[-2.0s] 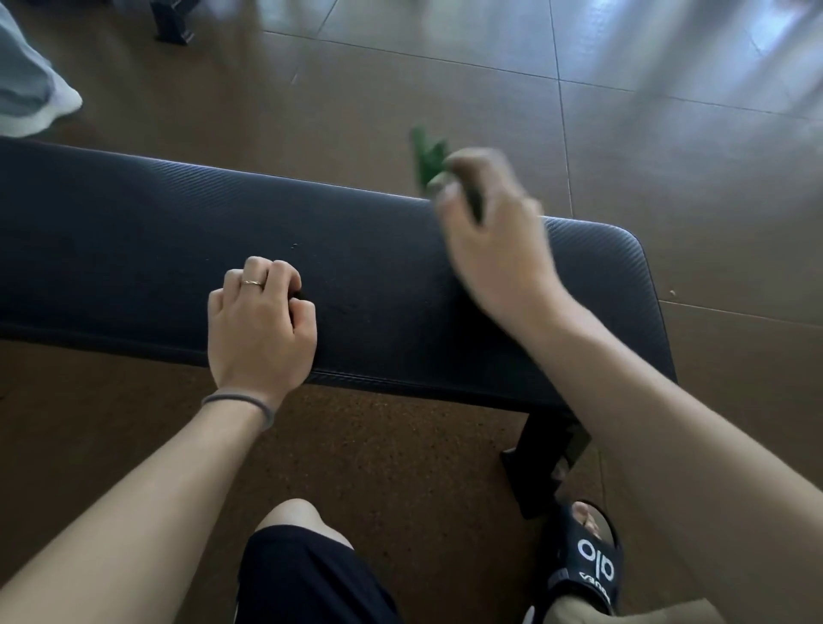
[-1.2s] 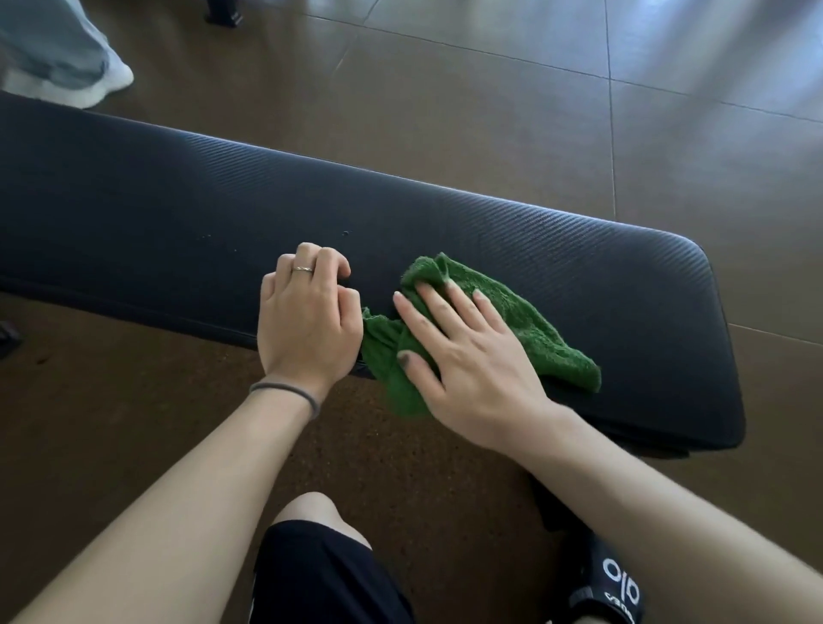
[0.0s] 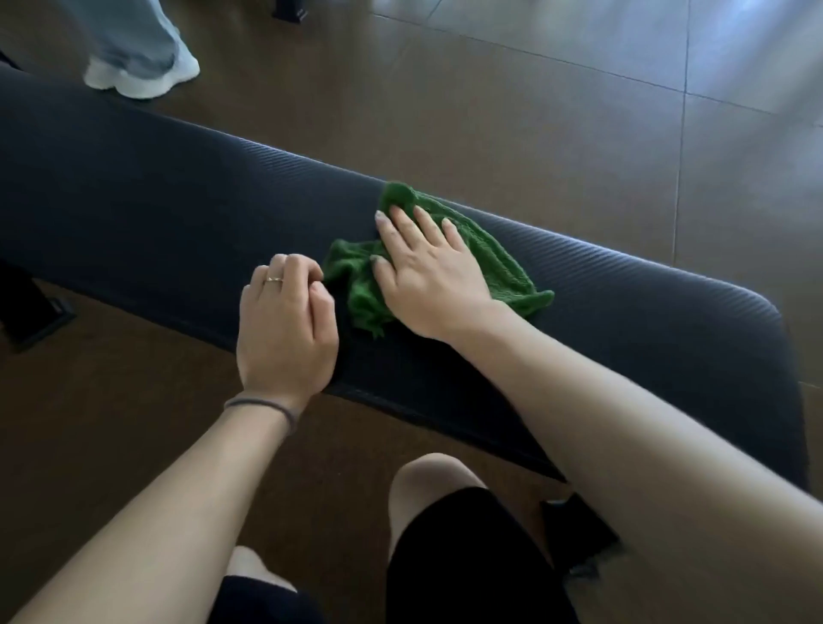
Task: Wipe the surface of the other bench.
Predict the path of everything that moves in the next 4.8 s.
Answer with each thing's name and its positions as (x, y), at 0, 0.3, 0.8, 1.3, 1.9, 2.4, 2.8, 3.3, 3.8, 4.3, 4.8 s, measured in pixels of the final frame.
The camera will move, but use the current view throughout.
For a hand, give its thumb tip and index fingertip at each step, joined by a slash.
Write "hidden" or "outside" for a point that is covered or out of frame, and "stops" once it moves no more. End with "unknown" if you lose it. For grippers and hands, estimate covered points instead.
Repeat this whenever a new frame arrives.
green towel: (431, 257) (428, 301) (460, 257) (389, 218) (438, 231) (358, 275) (311, 256) (283, 289) (254, 291) (217, 282) (210, 274)
left hand: (312, 285)/(317, 286) (315, 291)/(319, 286) (264, 249)/(266, 240) (257, 254)/(263, 248) (252, 257)/(260, 252) (232, 243)/(240, 245) (181, 239)/(194, 225) (174, 243)/(194, 225) (117, 236)/(129, 217) (90, 224)/(118, 209) (94, 228)/(119, 210)
right hand: (379, 262)/(387, 217) (370, 311)/(364, 264) (413, 262)/(418, 219) (355, 201)/(364, 168) (406, 209)/(419, 172) (319, 308)/(326, 252) (261, 286)/(268, 231) (216, 320)/(225, 261) (185, 321)/(206, 255) (152, 295)/(181, 241) (138, 253)/(157, 214)

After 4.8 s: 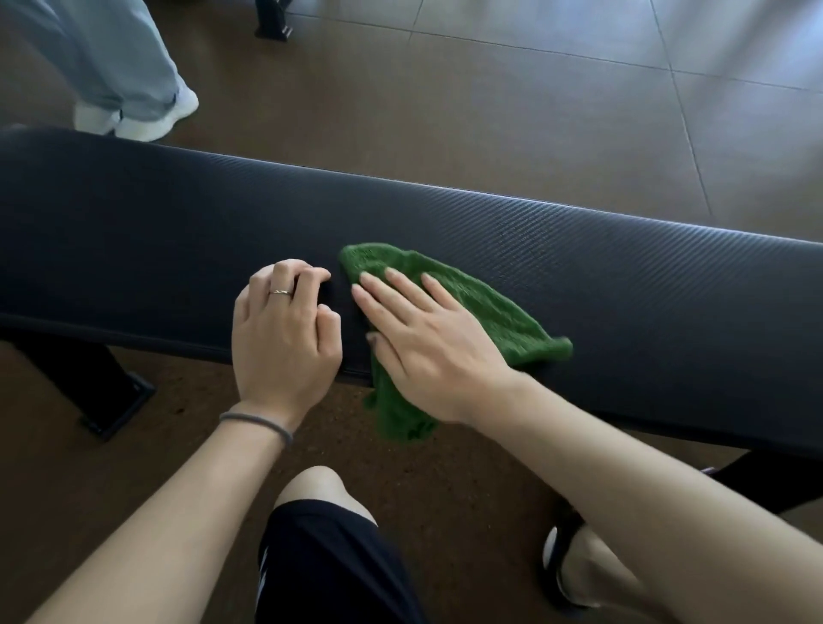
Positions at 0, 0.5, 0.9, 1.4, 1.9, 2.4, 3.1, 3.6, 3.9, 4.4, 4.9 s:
green towel: (444, 329) (456, 324) (419, 259) (501, 252) (537, 284) (471, 305) (397, 321) (357, 291) (320, 215) (309, 208) (343, 236)
left hand: (313, 304)/(317, 280) (309, 306)/(316, 280) (309, 314)/(314, 284) (310, 312)/(315, 285) (312, 312)/(315, 285) (312, 312)/(315, 286) (268, 291)/(278, 274) (228, 283)/(237, 269) stops
right hand: (371, 323)/(362, 277) (377, 376)/(393, 283) (352, 254)/(368, 213) (443, 230)/(461, 198) (488, 272)/(510, 234) (421, 304)/(440, 258) (345, 334)/(345, 278) (306, 302)/(299, 256) (270, 210)/(277, 175) (260, 196)/(264, 165) (291, 237)/(313, 200)

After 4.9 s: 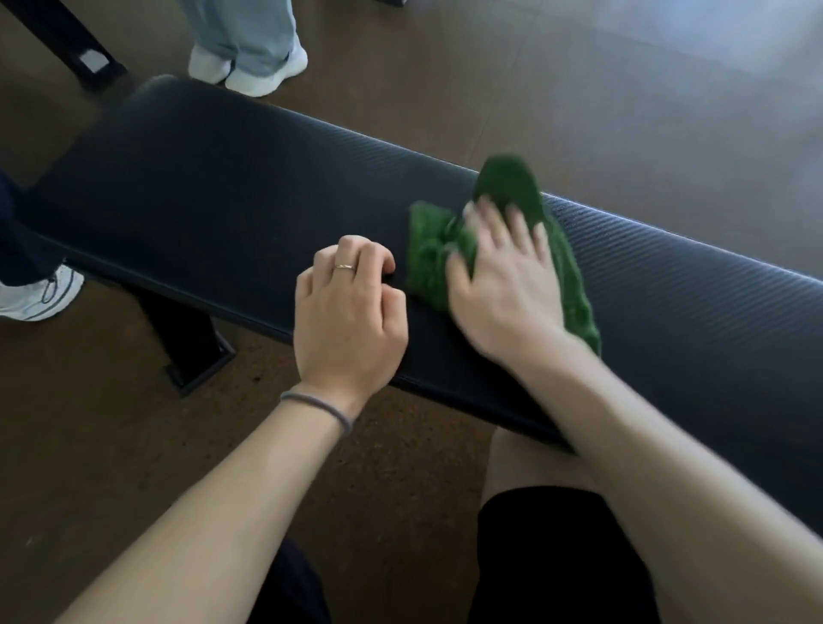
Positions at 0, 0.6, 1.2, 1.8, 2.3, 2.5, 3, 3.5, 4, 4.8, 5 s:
green towel: (504, 255) (400, 321) (363, 305) (369, 307) (386, 314) (320, 195) (331, 174) (339, 220) (326, 240) (293, 284) (271, 280)
left hand: (380, 288)/(386, 276) (283, 251)/(294, 249) (195, 213)/(209, 210) (205, 220)/(223, 220) (203, 219)/(222, 218) (200, 220)/(220, 215) (201, 217)/(222, 204) (201, 218)/(223, 211) (201, 215)/(224, 208) (89, 207)/(102, 178) (94, 210)/(102, 181)
right hand: (453, 248)/(473, 206) (343, 312)/(379, 259) (283, 317)/(327, 249) (293, 343)/(310, 259) (308, 327)/(318, 263) (273, 198)/(291, 160) (289, 166)/(292, 134) (288, 197)/(304, 164) (262, 231)/(275, 191) (242, 337)/(218, 260) (219, 323)/(205, 250)

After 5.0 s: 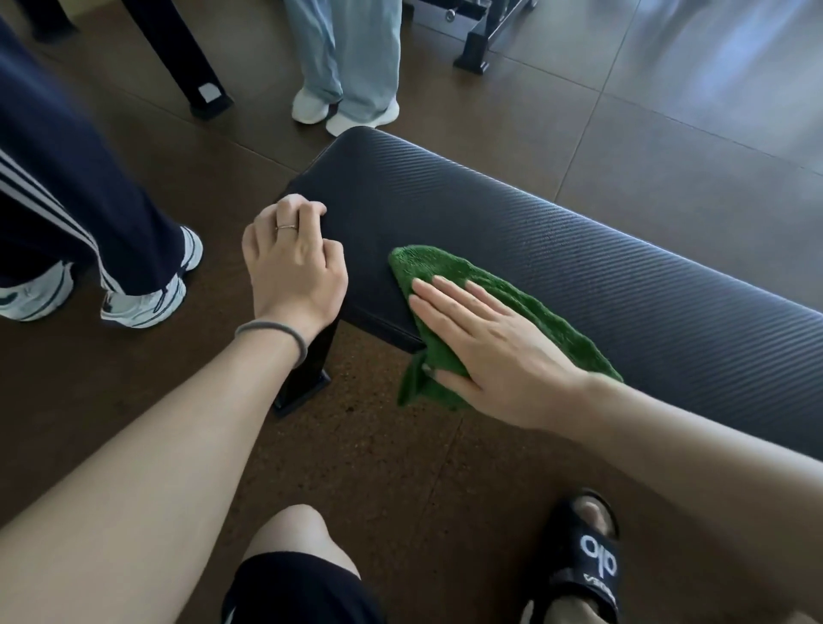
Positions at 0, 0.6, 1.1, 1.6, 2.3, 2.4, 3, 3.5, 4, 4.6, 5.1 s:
green towel: (486, 328) (424, 277) (376, 228) (447, 189) (413, 180) (390, 170) (347, 268) (383, 286) (309, 214) (412, 196) (424, 293)
left hand: (317, 244)/(317, 216) (315, 241)/(316, 218) (284, 230)/(272, 199) (262, 229)/(271, 218) (263, 224)/(273, 216) (264, 226)/(275, 220) (198, 217)/(258, 231) (218, 234)/(266, 236) (232, 233)/(274, 235) (252, 233)/(279, 240) (240, 219)/(278, 237)
right hand: (430, 363)/(419, 292) (379, 291)/(359, 241) (320, 229)/(302, 198) (449, 172)/(446, 160) (390, 161)/(404, 141) (367, 141)/(388, 134) (323, 323)/(281, 258) (349, 330)/(311, 267) (271, 208)/(274, 202) (372, 190)/(385, 156) (372, 341)/(342, 271)

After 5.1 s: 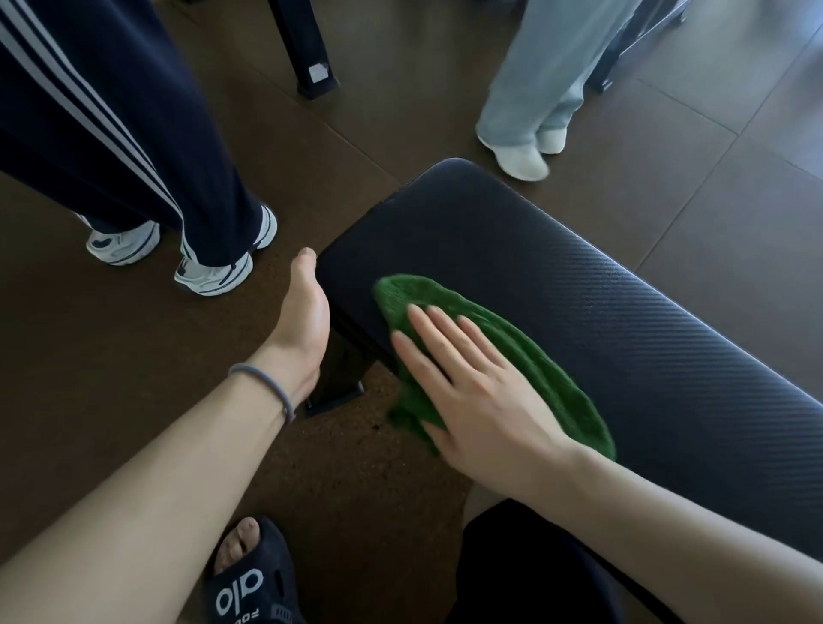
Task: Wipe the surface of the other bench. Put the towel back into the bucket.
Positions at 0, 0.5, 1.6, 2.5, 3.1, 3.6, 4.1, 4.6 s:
right hand: (414, 401)/(400, 322) (425, 411)/(400, 341) unknown

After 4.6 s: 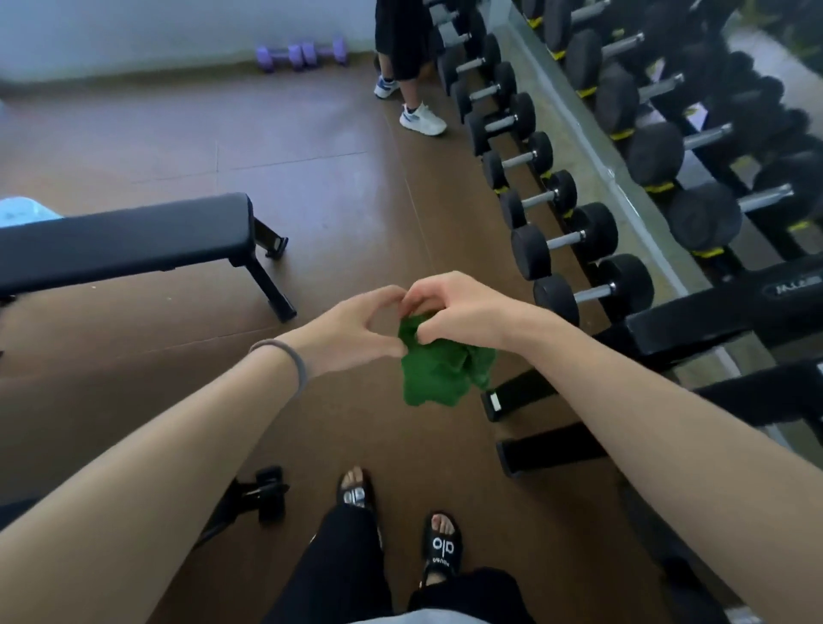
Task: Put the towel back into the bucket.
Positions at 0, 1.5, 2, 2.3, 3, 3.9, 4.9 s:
green towel: (441, 360) (261, 44) (207, 1) outside outside outside outside
left hand: (400, 345)/(417, 301) (271, 32)/(265, 35) outside outside outside outside outside
right hand: (424, 327)/(397, 308) (275, 29)/(262, 40) outside outside outside outside outside

